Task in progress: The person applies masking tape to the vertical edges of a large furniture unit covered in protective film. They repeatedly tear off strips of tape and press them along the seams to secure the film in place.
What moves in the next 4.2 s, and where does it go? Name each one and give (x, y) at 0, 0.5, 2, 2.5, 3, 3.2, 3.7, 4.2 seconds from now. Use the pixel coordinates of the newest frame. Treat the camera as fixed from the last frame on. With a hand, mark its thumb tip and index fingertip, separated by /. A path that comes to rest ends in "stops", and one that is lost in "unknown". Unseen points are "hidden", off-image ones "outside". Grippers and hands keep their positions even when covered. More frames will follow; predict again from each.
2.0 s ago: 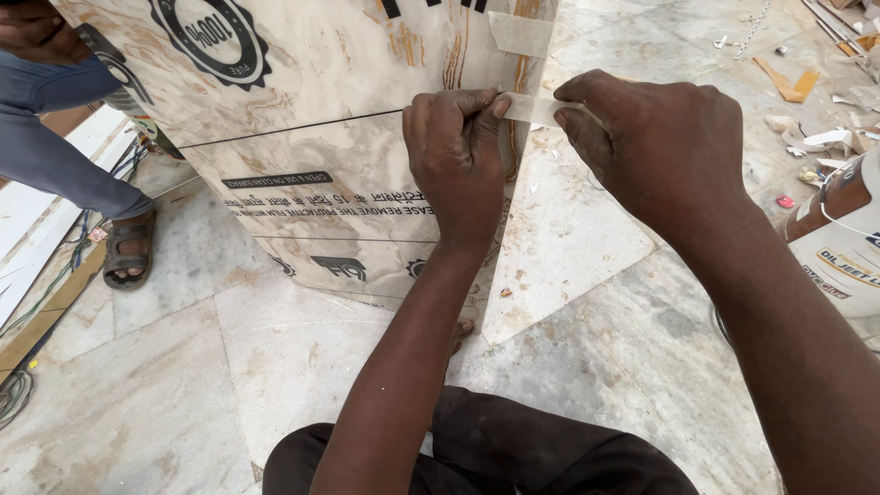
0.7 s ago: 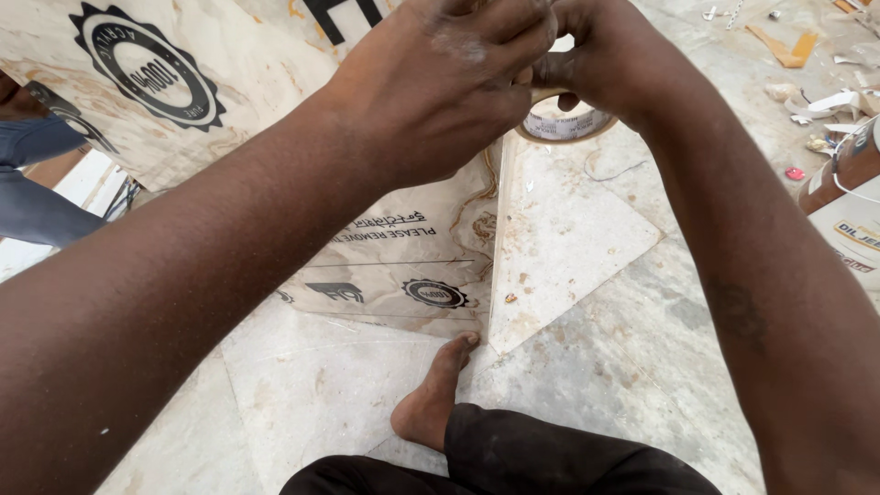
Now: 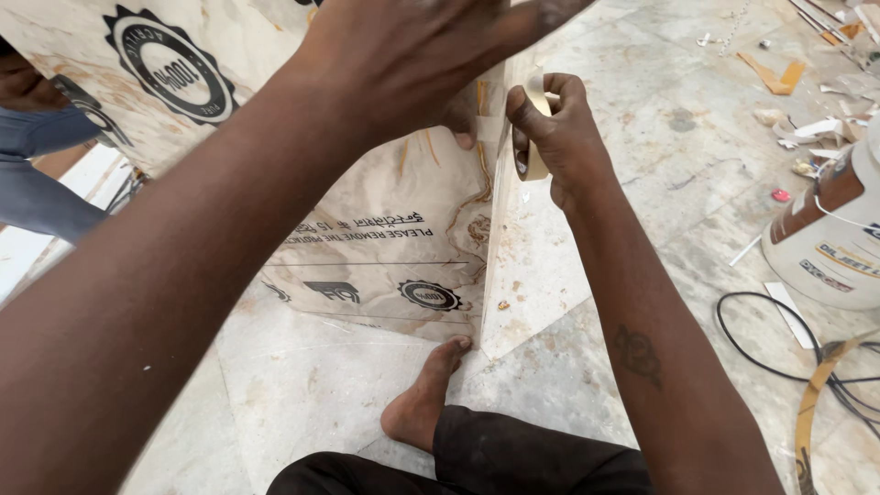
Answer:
roll of masking tape: (532, 138) (522, 127) (560, 160) (564, 148) hidden hidden hidden (555, 170)
left hand: (477, 128)/(556, 19) (473, 122)/(411, 5) (462, 158)/(455, 164) (466, 162)/(443, 164) (454, 161)/(500, 82) (468, 150)/(507, 125) (473, 163)/(458, 148) (475, 165)/(486, 133)
right hand: (514, 89)/(534, 82) (509, 104)/(531, 83) (514, 174)/(529, 152) (509, 169)/(522, 151) (506, 141)/(533, 112) (530, 118)/(547, 113) (520, 132)/(542, 131) (515, 131)/(516, 131)

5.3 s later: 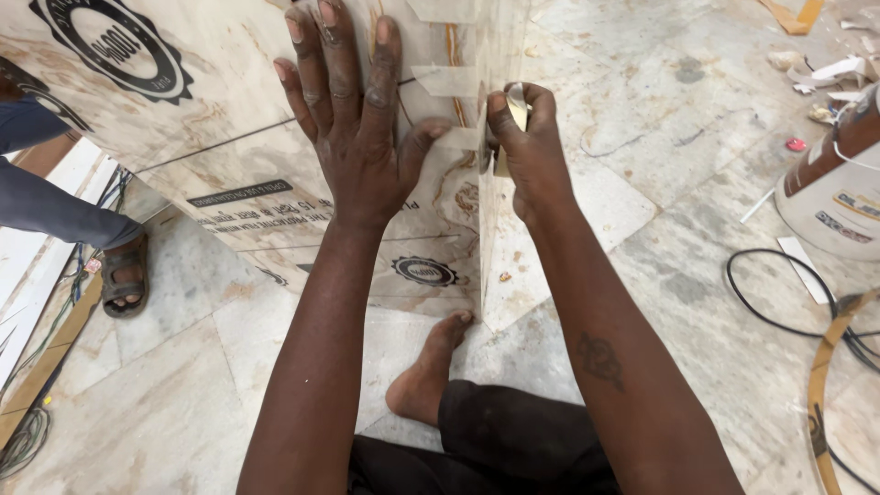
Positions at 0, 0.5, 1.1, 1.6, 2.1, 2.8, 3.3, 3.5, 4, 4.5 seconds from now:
roll of masking tape: (510, 129) (505, 130) (498, 146) (527, 236) (536, 308) (521, 313) (506, 284) (525, 225) (536, 174) (551, 163)
left hand: (456, 127)/(381, 29) (470, 141)/(383, 44) (469, 148)/(378, 63) (464, 201)/(388, 142) (461, 191)/(357, 157) (463, 301)/(436, 264) (478, 273)/(470, 274) (451, 235)/(444, 240) (426, 188)/(420, 194) (437, 183)/(428, 188)
right hand: (492, 98)/(506, 90) (490, 89)/(506, 84) (478, 132)/(497, 109) (520, 232)/(528, 199) (526, 306)/(536, 278) (508, 319)/(515, 280) (486, 311)/(492, 237) (489, 266)/(496, 207) (483, 206)/(489, 173) (494, 195)/(496, 168)

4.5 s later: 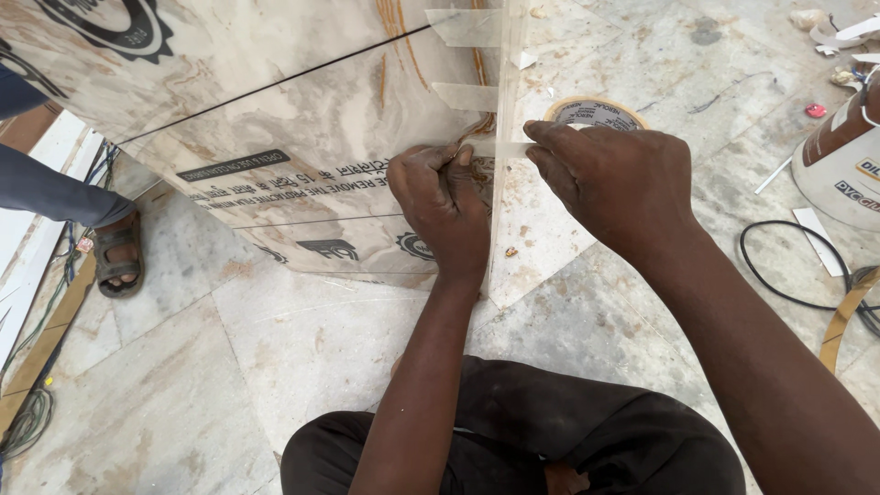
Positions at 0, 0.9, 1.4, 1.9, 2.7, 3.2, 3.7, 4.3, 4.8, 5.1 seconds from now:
roll of masking tape: (595, 124) (569, 139) (559, 144) (533, 125) (555, 222) (517, 247) (544, 192) (561, 161) (561, 143) (548, 149)
left hand: (466, 149)/(456, 154) (484, 147)/(485, 120) (491, 142)/(475, 113) (494, 143)/(541, 47) (467, 128)/(429, 66) (494, 243)/(482, 228) (463, 193)/(455, 203) (463, 172)/(453, 179) (472, 164)/(428, 165) (467, 172)/(436, 147)
right hand: (529, 162)/(532, 131) (528, 89)/(530, 80) (520, 96)/(526, 103) (514, 117)/(532, 76) (550, 208)/(555, 186) (499, 266)/(490, 216) (502, 218)/(513, 175) (508, 183)/(517, 161) (505, 168)/(519, 146) (500, 159)/(529, 128)

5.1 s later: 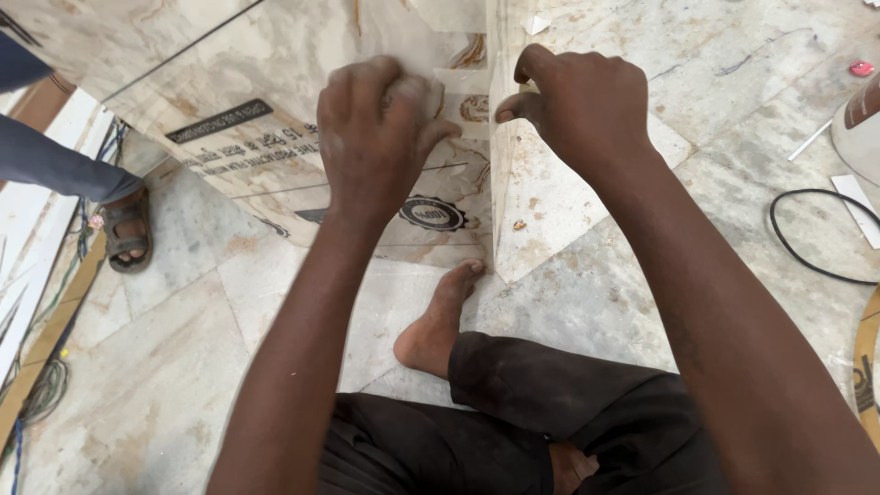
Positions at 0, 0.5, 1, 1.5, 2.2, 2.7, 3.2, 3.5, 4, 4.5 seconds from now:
roll of masking tape: (548, 100) (530, 112) (552, 106) (535, 143) (528, 113) (533, 122) (536, 195) (532, 203) (566, 172) (565, 159)
left hand: (462, 126)/(426, 98) (481, 128)/(463, 109) (491, 110)/(474, 78) (493, 126)/(482, 89) (513, 134)/(388, 25) (445, 101)/(374, 24) (511, 195)/(499, 181) (507, 196)/(493, 198) (474, 175)/(465, 182) (472, 167)/(463, 175)
right hand: (497, 114)/(528, 79) (519, 87)/(533, 57) (513, 85)/(517, 63) (516, 91)/(526, 94) (512, 91)/(537, 75) (532, 94)/(539, 71) (514, 223)/(508, 171) (511, 233)/(511, 164) (522, 199)/(525, 170) (525, 179)/(526, 160)

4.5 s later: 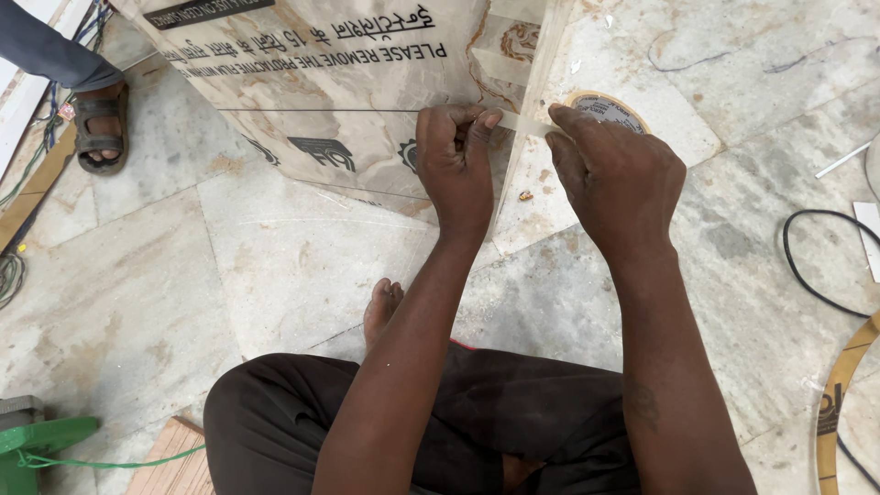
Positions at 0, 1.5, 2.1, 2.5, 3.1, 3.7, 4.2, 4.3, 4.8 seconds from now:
roll of masking tape: (602, 120) (567, 118) (548, 121) (543, 135) (554, 187) (563, 195) (592, 153) stops
left hand: (495, 113)/(484, 121) (532, 125)/(528, 83) (507, 95)/(639, 32) (498, 113)/(621, 85) (479, 187)/(458, 145) (513, 190)/(500, 195) (505, 152)/(485, 164) stops
right hand: (552, 136)/(558, 114) (560, 90)/(566, 72) (526, 103)/(553, 84) (547, 80)/(550, 72) (531, 194)/(553, 158) (530, 219)/(553, 166) (534, 169)/(554, 141) stops

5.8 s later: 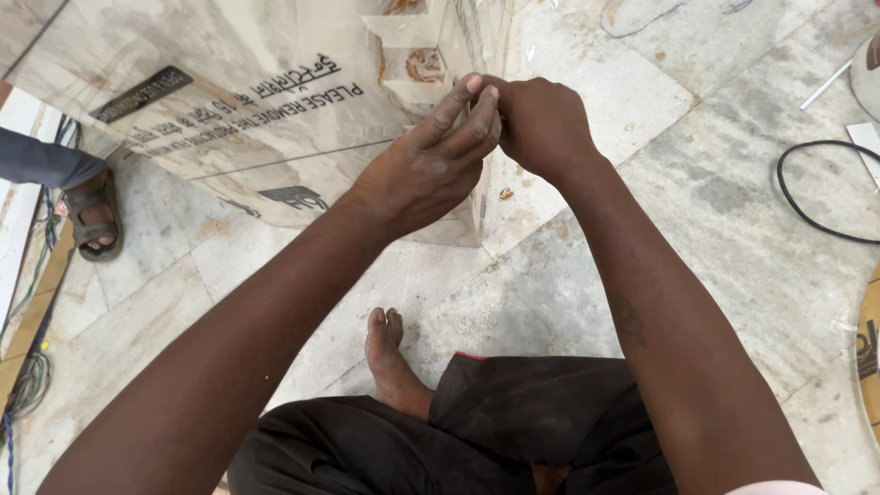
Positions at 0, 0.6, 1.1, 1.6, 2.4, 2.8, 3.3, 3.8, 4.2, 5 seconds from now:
roll of masking tape: hidden hidden hidden (505, 148) (494, 138) (489, 145) (510, 210) (490, 228) (517, 190) (524, 172)
left hand: (462, 160)/(463, 125) (452, 156)/(442, 120) (445, 168)/(446, 132) (466, 164)/(513, 101) (429, 153)/(368, 149) (445, 166)/(368, 156) (439, 210)/(421, 197) (466, 219)/(459, 216) (446, 194)/(439, 198) (445, 189)/(437, 194)
right hand: (494, 117)/(487, 102) (493, 120)/(493, 117) (491, 111)/(484, 118) (479, 132)/(512, 114) (469, 126)/(498, 105) (467, 138)/(496, 114) (507, 215)/(501, 187) (483, 250)/(489, 190) (481, 218)/(490, 174) (484, 198)/(494, 166)

